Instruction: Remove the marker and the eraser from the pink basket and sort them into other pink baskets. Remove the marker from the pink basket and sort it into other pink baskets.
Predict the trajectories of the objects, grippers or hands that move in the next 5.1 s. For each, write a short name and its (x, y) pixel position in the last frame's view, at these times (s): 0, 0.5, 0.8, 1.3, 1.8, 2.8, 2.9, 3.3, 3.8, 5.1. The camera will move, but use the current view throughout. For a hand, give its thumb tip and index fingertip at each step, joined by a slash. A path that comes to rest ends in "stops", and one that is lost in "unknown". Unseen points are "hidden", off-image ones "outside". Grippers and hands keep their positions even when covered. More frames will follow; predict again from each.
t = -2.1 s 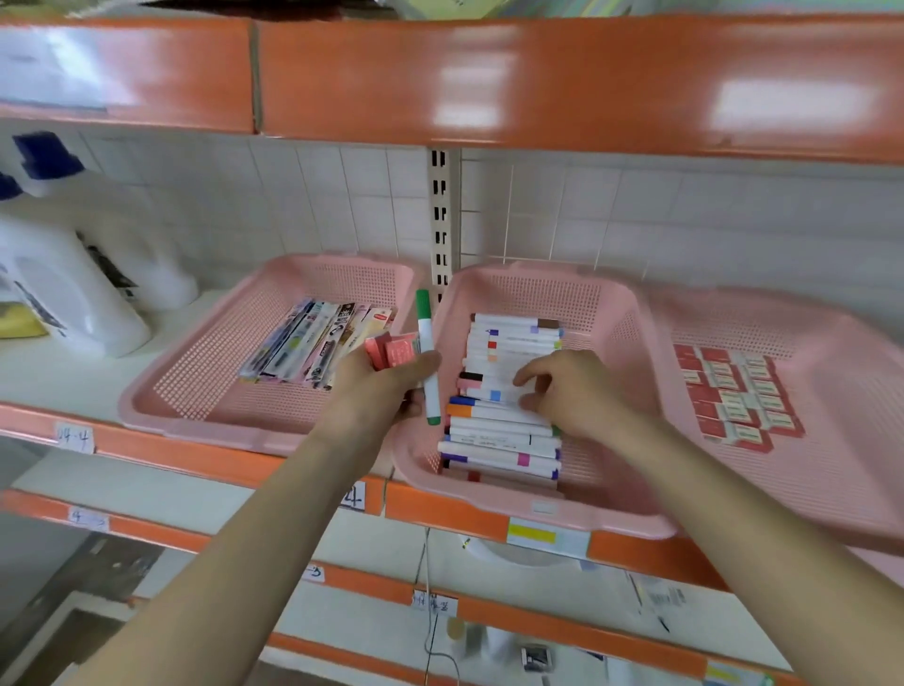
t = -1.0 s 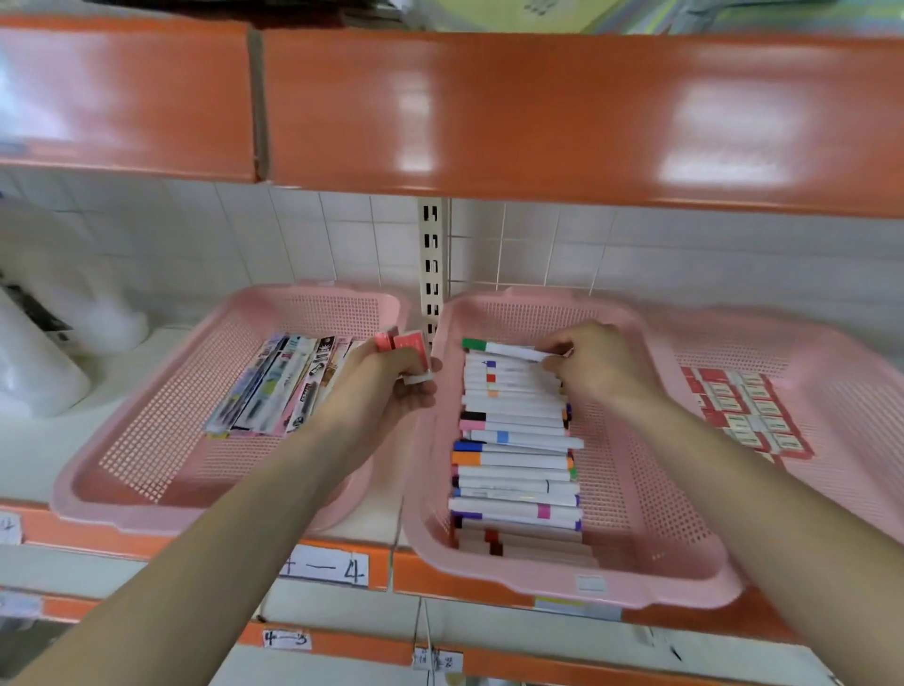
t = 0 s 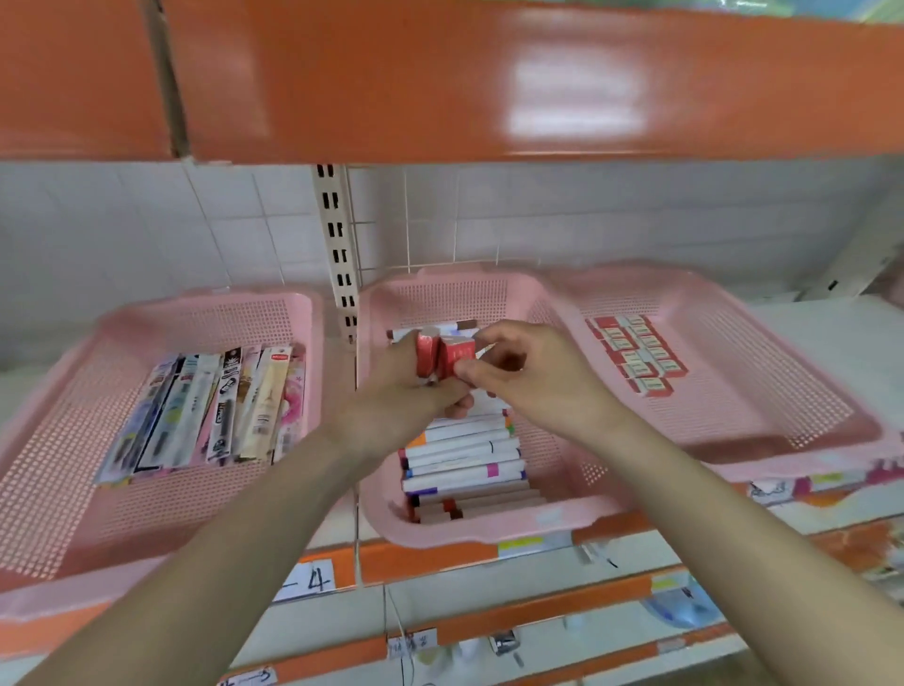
red and white eraser: (459, 356) (702, 391) (757, 388) (729, 353) (691, 367) hidden hidden hidden hidden hidden
red and white eraser: (441, 358) (676, 396) (731, 388) (678, 350) (674, 348) (741, 355) (739, 363) (687, 383) (669, 401) hidden
red and white eraser: (425, 354) (673, 394) (732, 389) (666, 345) (665, 338) (741, 346) (743, 347) (701, 375) (659, 403) (689, 393)
left hand: (469, 380)/(464, 362) (698, 429)/(691, 399) (734, 398)/(757, 400) (676, 354)/(693, 354) (669, 352)/(672, 344) (726, 355)/(738, 344) (729, 350)/(733, 352) (677, 400)/(650, 397) (640, 389)/(632, 378) (695, 377)/(668, 346)
right hand: (454, 364)/(463, 352) (695, 393)/(694, 401) (759, 391)/(750, 379) (737, 364)/(743, 355) (685, 383)/(689, 378) (738, 337)/(724, 353) (733, 355)/(726, 359) (698, 391)/(690, 375) (683, 411)/(680, 401) (722, 356)/(714, 344)

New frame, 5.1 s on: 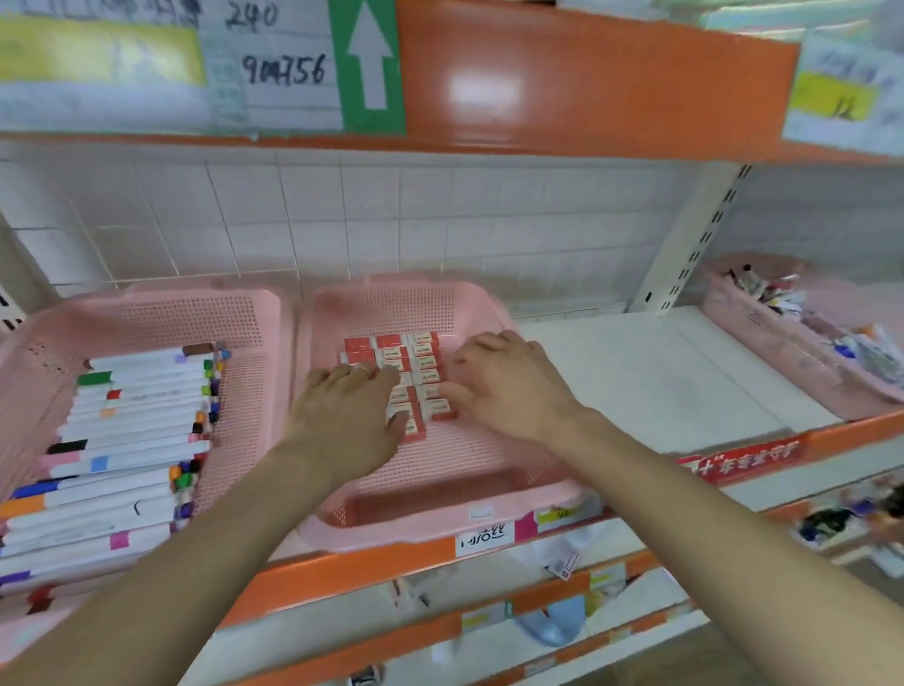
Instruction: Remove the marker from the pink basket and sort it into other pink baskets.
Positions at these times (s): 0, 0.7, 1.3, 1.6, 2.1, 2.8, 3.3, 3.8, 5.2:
white marker with blue cap: hidden hidden hidden hidden hidden hidden hidden (872, 356) (894, 317)
left hand: (408, 408)/(397, 371) (763, 455)/(712, 394) outside outside (883, 352)/(836, 339) (849, 362)/(824, 329) (851, 370)/(833, 363) (862, 385)/(828, 359) outside/(890, 304)
right hand: (437, 383)/(454, 367) (858, 443)/(831, 391) outside outside outside/(897, 320) (866, 346)/outside (887, 366)/(862, 359) (868, 362)/(879, 366) (895, 323)/(878, 306)

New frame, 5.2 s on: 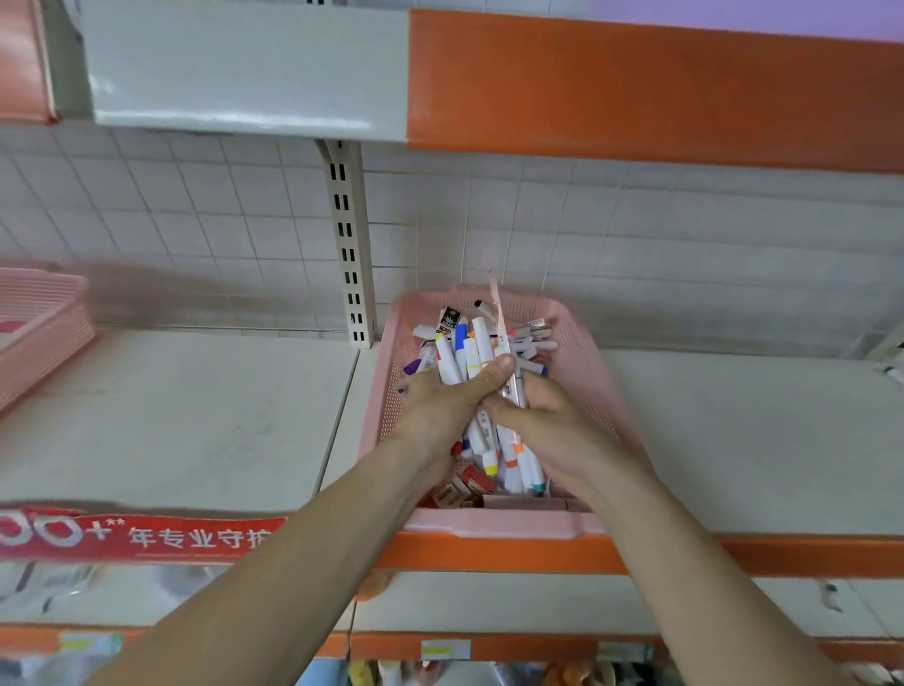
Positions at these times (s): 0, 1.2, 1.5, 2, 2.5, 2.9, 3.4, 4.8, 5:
white marker with teal end: hidden (537, 375) (386, 362) outside outside outside outside hidden hidden
pink pen refill packet: (504, 347) (455, 353) (283, 333) outside outside outside outside outside outside
white marker with orange band: (514, 431) (474, 399) (320, 389) outside outside outside outside outside outside
white marker with pale cap: hidden (446, 348) (284, 325) outside outside outside outside outside outside
white marker with yellow ends: (466, 403) (433, 374) (271, 362) outside outside outside outside outside outside
white marker with blue cap: (469, 382) (436, 348) (270, 330) outside outside outside outside outside outside
white marker with red cap: hidden (421, 359) (257, 352) outside outside outside outside outside outside
left hand: (511, 363)/(504, 366) (463, 339)/(458, 334) (310, 323)/(307, 328) outside outside outside outside outside outside
right hand: (479, 392)/(460, 364) (534, 341)/(502, 361) (371, 349)/(346, 352) outside outside outside outside outside outside

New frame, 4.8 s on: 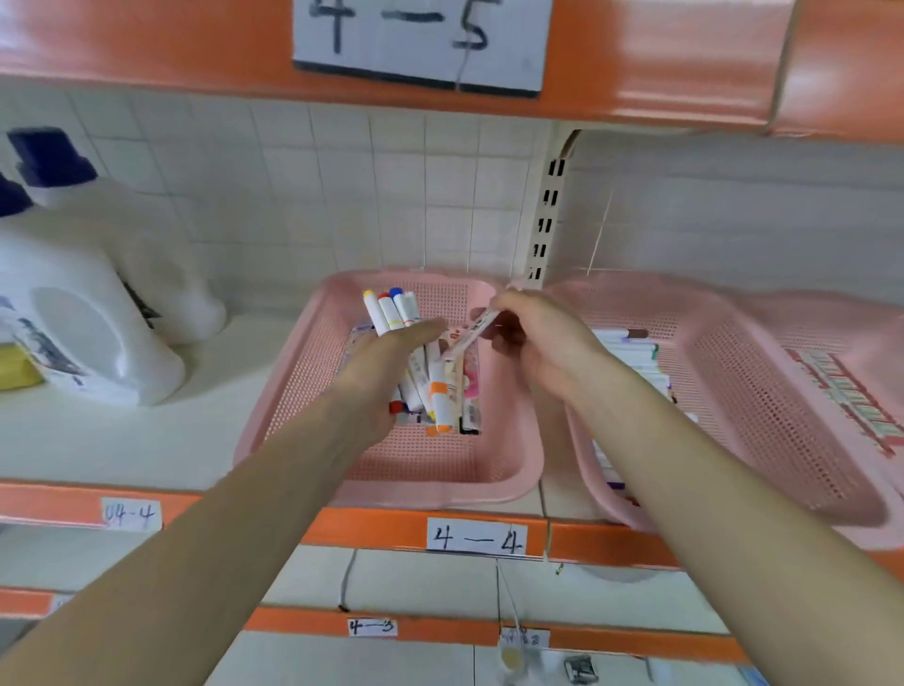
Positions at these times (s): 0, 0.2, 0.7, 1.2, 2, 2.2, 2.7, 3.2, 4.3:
pink pen refill packet: (470, 335) (473, 317) (436, 372) hidden hidden hidden (511, 362) stops
white marker with orange band: (436, 378) (389, 360) (383, 356) (487, 363) (607, 355) (604, 354) hidden hidden hidden
white marker with pale cap: (422, 347) (374, 328) (370, 325) (457, 320) (543, 334) (554, 339) (590, 347) (623, 349) hidden
white marker with yellow ends: (398, 355) (350, 338) (348, 333) (438, 332) (526, 346) (537, 351) (560, 349) (553, 345) (581, 347)
white marker with yellow tip: hidden hidden hidden hidden (535, 343) (547, 351) (564, 345) (556, 339) (566, 336)
white marker with light blue end: hidden hidden hidden hidden (544, 383) (554, 388) (581, 391) (558, 385) (580, 388)
white marker with orange cap: hidden hidden hidden hidden (553, 405) (564, 414) (572, 408) (579, 402) (584, 417)
white marker with blue cap: (412, 339) (363, 321) (357, 319) (442, 314) (527, 344) (537, 349) (562, 345) (546, 346) hidden
white marker with red cap: (391, 351) (342, 336) (337, 328) (424, 327) (515, 346) (525, 351) (548, 348) (534, 350) (544, 350)
left hand: (445, 326)/(436, 338) (392, 310)/(388, 308) (384, 304)/(366, 298) (467, 299)/(465, 314) (551, 311)/(541, 327) (565, 316)/(551, 335) (590, 314)/(581, 331) (575, 290)/(561, 337) (597, 287)/(558, 349)
right hand: (489, 308)/(488, 307) (466, 298)/(467, 309) (440, 351)/(450, 361) (470, 356)/(475, 366) (641, 361)/(616, 352) (634, 356)/(613, 352) (605, 362)/(604, 365) (631, 357)/(620, 358) (603, 364)/(602, 369)

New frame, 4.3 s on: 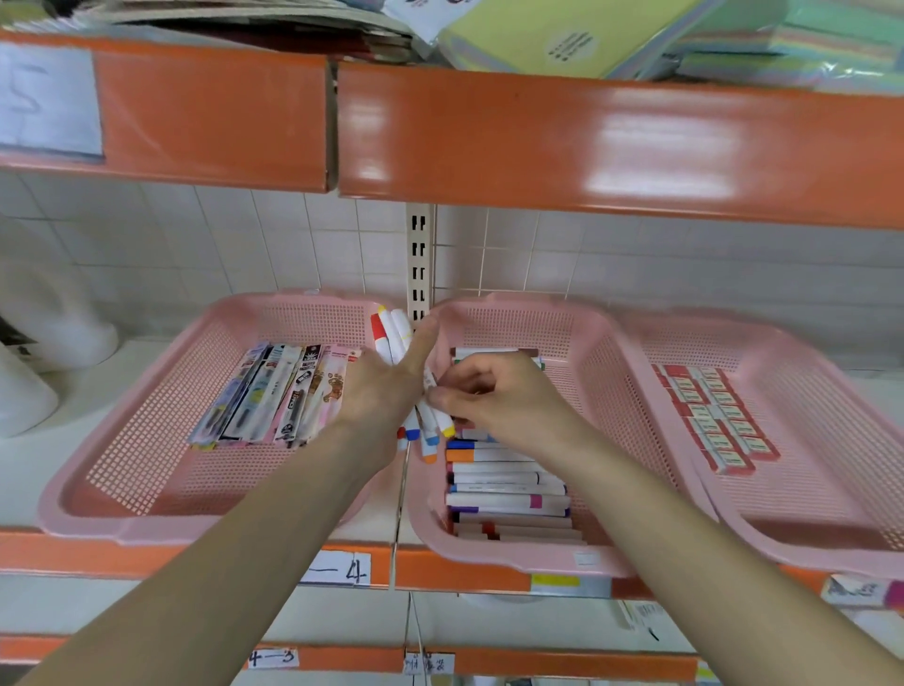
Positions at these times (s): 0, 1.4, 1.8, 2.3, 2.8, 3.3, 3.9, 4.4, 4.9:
white marker with yellow ends: (418, 372) (493, 387) hidden hidden hidden hidden hidden hidden hidden
white marker with yellow tip: (412, 361) (413, 367) (428, 372) (442, 398) (491, 330) (491, 387) hidden hidden hidden
white marker with light blue end: (425, 412) (414, 402) (429, 407) (437, 422) (424, 385) (411, 382) (440, 392) (489, 352) (486, 411)
white marker with orange cap: (428, 441) (414, 437) (429, 445) (434, 450) (425, 420) (415, 417) (439, 423) (433, 417) (407, 412)
white marker with blue cap: hidden (394, 373) (408, 379) (421, 389) (404, 379) (392, 375) (424, 382) (412, 386) (381, 387)
white marker with red cap: (390, 375) (380, 372) (394, 379) (408, 387) (390, 377) (378, 375) (410, 379) (399, 381) (368, 383)
left hand: (432, 312)/(414, 372) (413, 327)/(419, 355) (442, 335)/(437, 362) (437, 341)/(443, 362) (420, 361)/(424, 370) (410, 355)/(412, 364) (448, 364)/(446, 376) (432, 360)/(432, 368) (398, 358)/(400, 366)
right hand: (427, 390)/(433, 394) (522, 394)/(518, 398) (468, 368)/(465, 377) (443, 398)/(441, 404) (486, 363)/(486, 368) (527, 403)/(518, 394) (457, 371)/(453, 393) (496, 343)/(488, 344) (489, 412)/(481, 403)

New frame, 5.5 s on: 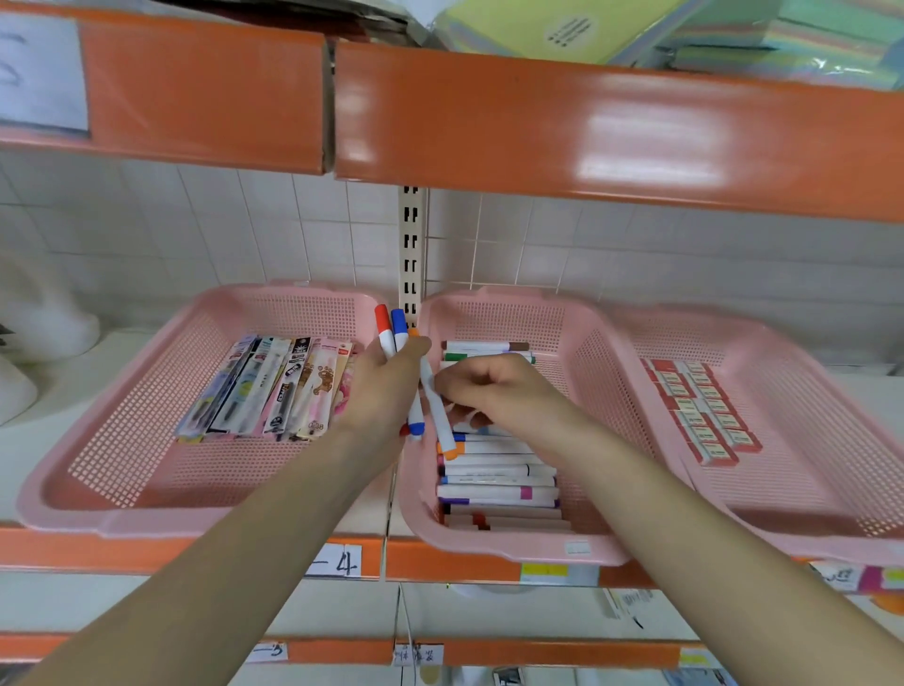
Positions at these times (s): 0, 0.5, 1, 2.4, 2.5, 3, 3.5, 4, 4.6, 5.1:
white marker with orange cap: (434, 396) (492, 387) (482, 425) stops
white marker with blue cap: (408, 372) (404, 373) (395, 387) (470, 382) (484, 382) (481, 432) (485, 434) stops
white marker with brown band: hidden hidden hidden hidden hidden (401, 394) (436, 417) (485, 420) (498, 470) (498, 470)
white marker with red cap: (394, 368) (387, 369) (379, 379) (407, 389) (390, 385) (387, 390) (410, 390) (385, 397) (436, 404) (479, 457)
left hand: (424, 340)/(424, 342) (407, 330)/(416, 351) (406, 346)/(407, 361) (425, 343)/(438, 372) (407, 343)/(416, 371) (409, 365)/(420, 379) (427, 351)/(443, 373) (378, 358)/(393, 386) (421, 377)/(426, 392) (412, 372)/(417, 389)
right hand: (441, 384)/(430, 392) (494, 385)/(484, 382) (507, 417)/(497, 407) (473, 382)/(463, 391) (492, 383)/(483, 382) (505, 424)/(500, 427) (445, 408)/(441, 420) (502, 429)/(499, 423) (486, 433)/(478, 441) (516, 474)/(516, 467)

